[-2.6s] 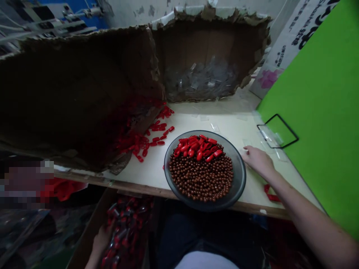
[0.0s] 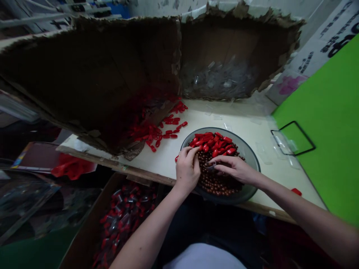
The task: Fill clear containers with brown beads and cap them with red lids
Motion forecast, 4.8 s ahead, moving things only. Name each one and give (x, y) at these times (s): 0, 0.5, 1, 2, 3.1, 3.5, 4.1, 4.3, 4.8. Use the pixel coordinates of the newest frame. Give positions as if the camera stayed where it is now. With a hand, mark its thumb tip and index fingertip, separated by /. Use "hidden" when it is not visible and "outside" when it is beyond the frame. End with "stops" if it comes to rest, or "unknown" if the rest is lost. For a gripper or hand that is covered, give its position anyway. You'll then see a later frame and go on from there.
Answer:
clear plastic container: (212, 167) (224, 157) (226, 160) (214, 154) (210, 149) (208, 148) (213, 151) stops
red plastic lid: hidden hidden hidden hidden hidden (218, 150) (230, 143) (227, 148) (220, 149)
left hand: (196, 156)/(201, 148) (214, 160)/(216, 148) (225, 166)/(226, 153) (217, 160)/(213, 150) (212, 147)/(211, 144) (210, 147)/(207, 146) (214, 150)/(214, 147) (217, 153)/(216, 149) (219, 155)/(218, 151)
right hand: (216, 166)/(209, 164) (230, 158)/(223, 151) (237, 165)/(230, 155) (232, 152)/(228, 150) (219, 144)/(220, 143) (221, 143)/(220, 142) (233, 143)/(226, 141) (233, 148)/(225, 143) (224, 150)/(219, 148)

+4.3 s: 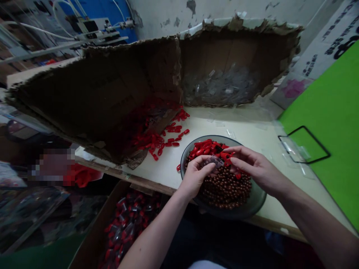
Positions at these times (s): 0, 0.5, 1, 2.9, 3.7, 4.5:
red plastic lid: (227, 158) (219, 159) (217, 159) hidden hidden hidden
clear plastic container: (271, 161) (271, 161) (271, 161) (284, 164) (212, 172) (218, 174)
right hand: (232, 159)/(224, 153) (223, 161)/(219, 158) (219, 161)/(217, 159) (273, 161)/(275, 160) (211, 177)/(207, 174) (220, 175)/(219, 159)

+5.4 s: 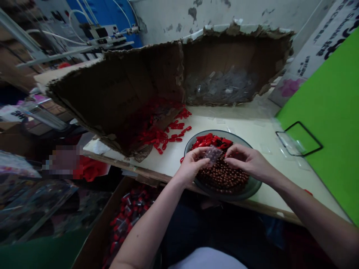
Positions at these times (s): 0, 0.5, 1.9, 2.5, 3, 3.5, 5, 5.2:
clear plastic container: (214, 155) (212, 139) (225, 146) (223, 148) (211, 152) (221, 151) (233, 165) (234, 167)
red plastic lid: hidden hidden hidden (233, 153) (231, 150) (230, 147) (243, 162) (242, 164)
left hand: (214, 160)/(214, 150) (215, 149)/(211, 134) (229, 155)/(227, 141) (228, 156)/(223, 141) (212, 150)/(208, 149) (224, 150)/(223, 148) (237, 161)/(237, 161) (236, 155)/(234, 170)
right hand: (224, 162)/(225, 160) (234, 155)/(231, 154) (243, 139)/(242, 139) (231, 157)/(235, 153) (238, 151)/(233, 147) (237, 149)/(228, 142) (239, 125)/(226, 125) (240, 126)/(223, 128)

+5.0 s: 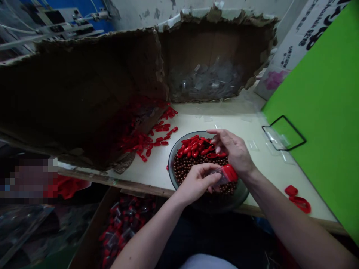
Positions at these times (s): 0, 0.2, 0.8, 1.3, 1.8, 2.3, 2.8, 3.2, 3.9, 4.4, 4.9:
clear plastic container: (220, 177) (221, 181) (209, 189) (128, 199) hidden hidden hidden hidden hidden hidden hidden
red plastic lid: (230, 173) (229, 178) (219, 183) (132, 188) hidden hidden hidden hidden hidden hidden hidden
clear plastic container: (252, 146) (252, 146) (252, 146) (252, 146) (225, 169) (205, 173) (198, 169) (207, 160) (209, 170) (199, 168) (193, 159)
left hand: (223, 173)/(225, 171) (222, 167)/(221, 183) (213, 170)/(216, 182) (134, 189)/(131, 186) unknown
right hand: (224, 131)/(210, 131) (224, 134)/(207, 135) (252, 133)/(236, 134) (251, 142)/(257, 137) (224, 177)/(217, 166) (206, 174)/(208, 176) (197, 174)/(197, 169) (206, 166)/(205, 154) (217, 174)/(214, 162) (221, 170)/(220, 167) (216, 154)/(216, 154)

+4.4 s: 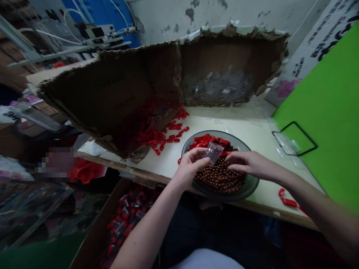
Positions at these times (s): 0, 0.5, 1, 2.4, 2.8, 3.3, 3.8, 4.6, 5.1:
clear plastic container: (214, 153) (208, 147) (210, 153) (216, 156) (219, 161) (217, 167) (217, 173) (220, 172) (222, 166)
red plastic lid: hidden (223, 148) (227, 145) (237, 147) (231, 155) (229, 163) (229, 171) (234, 172) (233, 166)
left hand: (212, 158)/(211, 152) (210, 150)/(206, 145) (212, 151)/(208, 150) (217, 156)/(214, 154) (225, 160)/(224, 158) (225, 167)/(227, 164) (224, 170)/(223, 168) (227, 155)/(221, 169) (229, 152)/(222, 165)
right hand: (231, 162)/(229, 161) (226, 151)/(225, 152) (231, 153)/(227, 153) (237, 145)/(233, 141) (229, 156)/(227, 150) (228, 165)/(227, 161) (231, 135)/(223, 141) (236, 141)/(220, 147) (233, 140)/(224, 151)

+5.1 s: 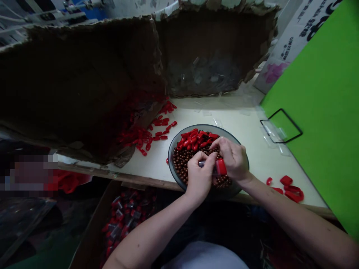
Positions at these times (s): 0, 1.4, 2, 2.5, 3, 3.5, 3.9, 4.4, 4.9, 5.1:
clear plastic container: (209, 167) (218, 165) (194, 164) (201, 158) (200, 166) (193, 155) (181, 143) (198, 137) (210, 137) (219, 134)
red plastic lid: (221, 167) (230, 163) (206, 166) (215, 156) (216, 166) (204, 156) (188, 134) (201, 123) (215, 123) (225, 117)
left hand: (216, 152)/(210, 166) (226, 143)/(218, 159) (202, 144)/(196, 160) (205, 139)/(202, 156) (210, 147)/(203, 165) (200, 134)/(196, 151) (181, 121)/(189, 133) (204, 126)/(201, 123) (213, 123)/(216, 120) (224, 116)/(225, 118)
right hand: (220, 139)/(210, 150) (227, 121)/(210, 133) (198, 106)/(184, 119) (210, 120)/(194, 128) (214, 127)/(189, 133) (201, 120)/(183, 128) (194, 129)/(182, 119) (207, 124)/(205, 123) (218, 133)/(210, 103) (228, 129)/(220, 94)

